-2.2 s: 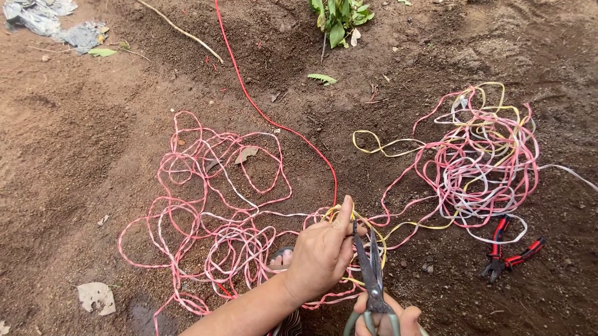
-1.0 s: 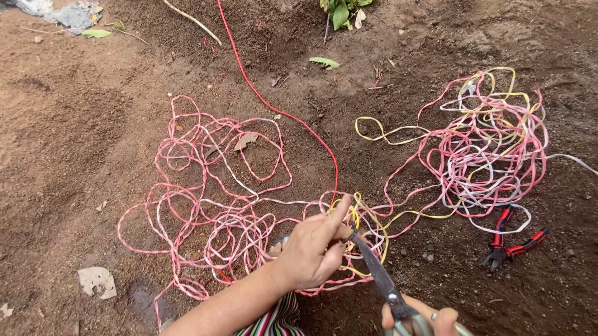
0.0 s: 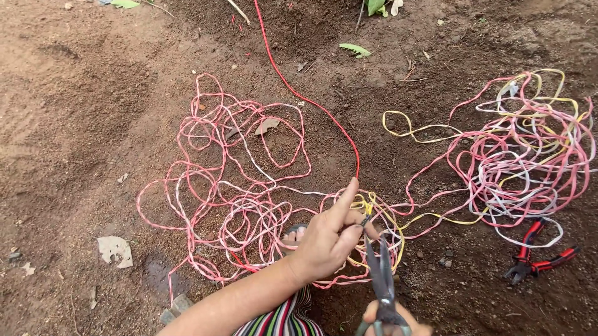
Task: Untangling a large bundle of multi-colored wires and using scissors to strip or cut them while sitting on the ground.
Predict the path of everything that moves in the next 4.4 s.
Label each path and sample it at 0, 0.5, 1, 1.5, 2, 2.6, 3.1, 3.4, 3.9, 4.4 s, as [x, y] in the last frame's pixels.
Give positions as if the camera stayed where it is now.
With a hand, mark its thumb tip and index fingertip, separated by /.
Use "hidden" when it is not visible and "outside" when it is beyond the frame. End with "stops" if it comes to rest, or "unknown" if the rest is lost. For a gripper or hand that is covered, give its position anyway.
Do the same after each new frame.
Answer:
scissors with gray-green handles: [386, 310] [431, 248] [439, 254] [426, 255] [447, 236] [441, 240] [429, 254] [429, 266] [396, 256] [399, 254]
tangled yellow and pink wire with black taped joint: [370, 231] [387, 253] [398, 259] [398, 253] [400, 256] [395, 254] [391, 251] [384, 248] [377, 252] [387, 251]
left hand: [355, 226]/[356, 177] [372, 247]/[413, 210] [385, 260]/[409, 230] [389, 265]/[409, 256] [389, 265]/[402, 244] [386, 258]/[400, 226] [379, 245]/[388, 210] [369, 232]/[376, 214] [374, 235]/[381, 216] [382, 244]/[397, 220]
right hand: [394, 323]/[373, 312] [403, 266]/[412, 224] [416, 271]/[421, 221] [407, 269]/[413, 222] [425, 261]/[431, 212] [410, 264]/[430, 209] [402, 258]/[423, 210] [402, 250]/[445, 221] [384, 247]/[415, 217] [392, 243]/[410, 219]

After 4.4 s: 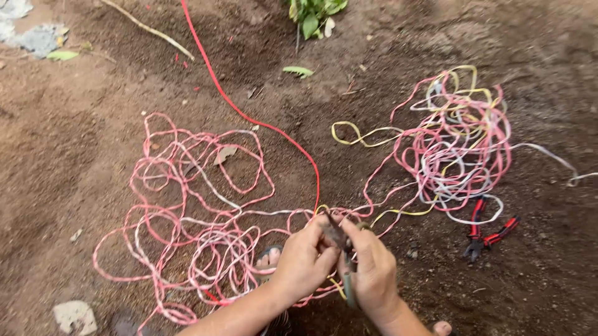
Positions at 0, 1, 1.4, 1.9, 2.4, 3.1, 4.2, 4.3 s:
scissors with gray-green handles: [345, 256] [382, 232] [382, 243] [355, 261] [356, 266] [368, 257] [365, 281] [365, 281]
tangled yellow and pink wire with black taped joint: [335, 256] [344, 251] [340, 253] [327, 253] [325, 257] [327, 254] [318, 253] [318, 253]
left hand: [329, 250]/[339, 224] [347, 263]/[346, 248] [334, 242]/[326, 243] [324, 239]/[316, 239] [330, 245]/[322, 243] [327, 238]/[325, 237] [308, 224]/[318, 229] [309, 224]/[318, 231]
right hand: [339, 246]/[347, 221] [358, 249]/[369, 211] [365, 259]/[371, 201] [340, 300]/[349, 236] [332, 293]/[348, 236] [367, 271]/[356, 226] [417, 272]/[349, 289] [416, 271]/[347, 290]

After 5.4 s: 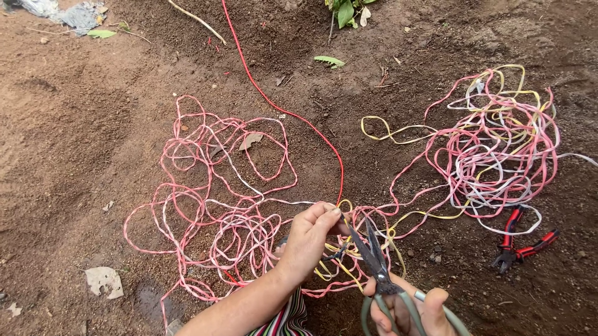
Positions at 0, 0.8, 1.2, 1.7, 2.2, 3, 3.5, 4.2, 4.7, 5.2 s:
scissors with gray-green handles: [385, 285] [384, 282] [383, 282] [385, 285] [385, 288] [371, 290] [368, 292] [369, 299] [369, 301] [378, 297]
left hand: [334, 214]/[344, 221] [337, 214]/[344, 224] [336, 214]/[343, 224] [338, 218]/[345, 225] [343, 231]/[343, 227] [340, 244]/[339, 242] [343, 248]/[340, 248] [344, 258]/[340, 256] [345, 259]/[340, 257] [337, 252]/[331, 254]
right hand: [441, 290]/[365, 291] [441, 291]/[363, 291] [441, 290]/[364, 290] [438, 292]/[361, 291] [432, 287]/[361, 279] [373, 289]/[359, 272] [377, 279]/[359, 287] [363, 306]/[358, 294] [367, 300]/[359, 294] [394, 305]/[370, 291]

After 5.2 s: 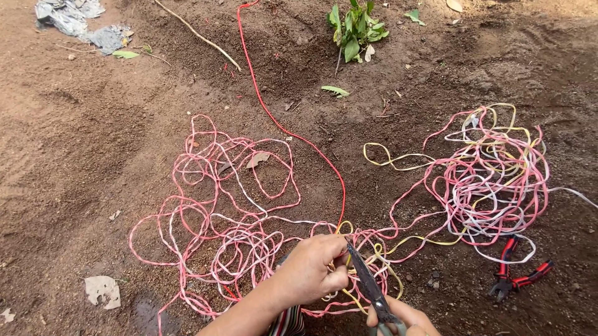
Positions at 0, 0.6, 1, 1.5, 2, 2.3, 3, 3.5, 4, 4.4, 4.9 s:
scissors with gray-green handles: [383, 312] [459, 265] [447, 270] [432, 290] stops
tangled yellow and pink wire with black taped joint: [353, 267] [358, 263] [357, 265] [361, 266] [362, 271] [362, 271] [362, 268] [365, 270] [365, 270] [363, 263] [362, 265]
left hand: [341, 268]/[336, 269] [344, 261]/[348, 259] [348, 261]/[356, 254] [348, 269]/[352, 257] [353, 275]/[356, 265] [350, 274]/[355, 263] [353, 272]/[354, 263] [351, 279]/[353, 269] [350, 279]/[354, 273] [347, 259]/[353, 256] [336, 254]/[349, 244]
right hand: [392, 328]/[368, 312] [431, 284]/[460, 247] [443, 276]/[454, 266] [427, 271]/[425, 261] [373, 282]/[368, 268] [369, 279]/[367, 273] [368, 271]/[370, 267] [385, 284]/[362, 257] [376, 282]/[374, 278] [365, 284]/[364, 281] [466, 256]/[467, 255]

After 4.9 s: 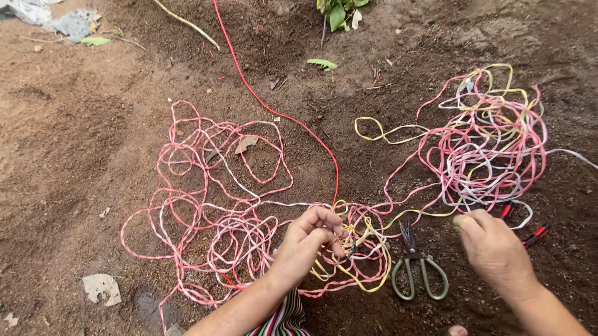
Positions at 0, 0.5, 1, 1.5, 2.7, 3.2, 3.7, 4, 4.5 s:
scissors with gray-green handles: [414, 259] [414, 259] [414, 259] [414, 259] [414, 259] [414, 259] [424, 267] [423, 255] [366, 264]
tangled yellow and pink wire with black taped joint: [353, 245] [364, 246] [397, 253] [395, 257] [394, 259] [382, 250] [378, 248] [358, 245] [352, 241]
left hand: [327, 236]/[339, 225] [342, 235]/[353, 218] [383, 260]/[400, 241] [390, 272]/[404, 245] [389, 257]/[389, 264] [374, 246]/[380, 237] [366, 241]/[367, 232] [354, 233]/[355, 229] [349, 229]/[349, 226]
right hand: [459, 226]/[460, 225] [482, 239]/[485, 231] [452, 263]/[459, 245] [409, 261]/[415, 257] [407, 259]/[409, 278] [404, 259]/[423, 250] [421, 283]/[426, 246] [416, 267]/[420, 238] [380, 309]/[383, 234]

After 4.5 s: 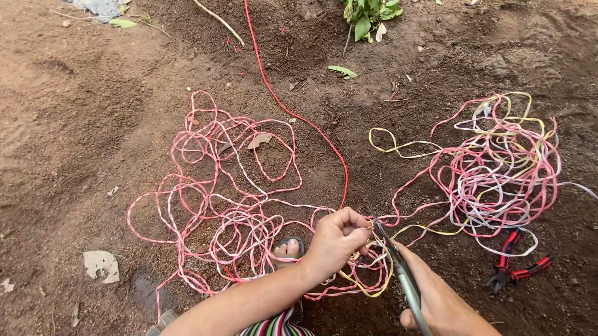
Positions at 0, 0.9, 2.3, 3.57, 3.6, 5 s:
scissors with gray-green handles: [400, 267] [398, 262] [413, 247] [457, 223] [465, 224] hidden
tangled yellow and pink wire with black taped joint: [368, 246] [364, 249] [365, 248] [368, 251] [371, 252] [408, 273]
left hand: [366, 234]/[367, 231] [360, 232]/[363, 228] [365, 236]/[364, 233] [354, 234]/[356, 196] [355, 240]/[359, 200] [335, 314]/[315, 284]
right hand: [388, 318]/[397, 244] [398, 298]/[386, 244] [398, 288]/[376, 249] [402, 241]/[402, 213] [407, 241]/[405, 214] [518, 242]/[497, 221]

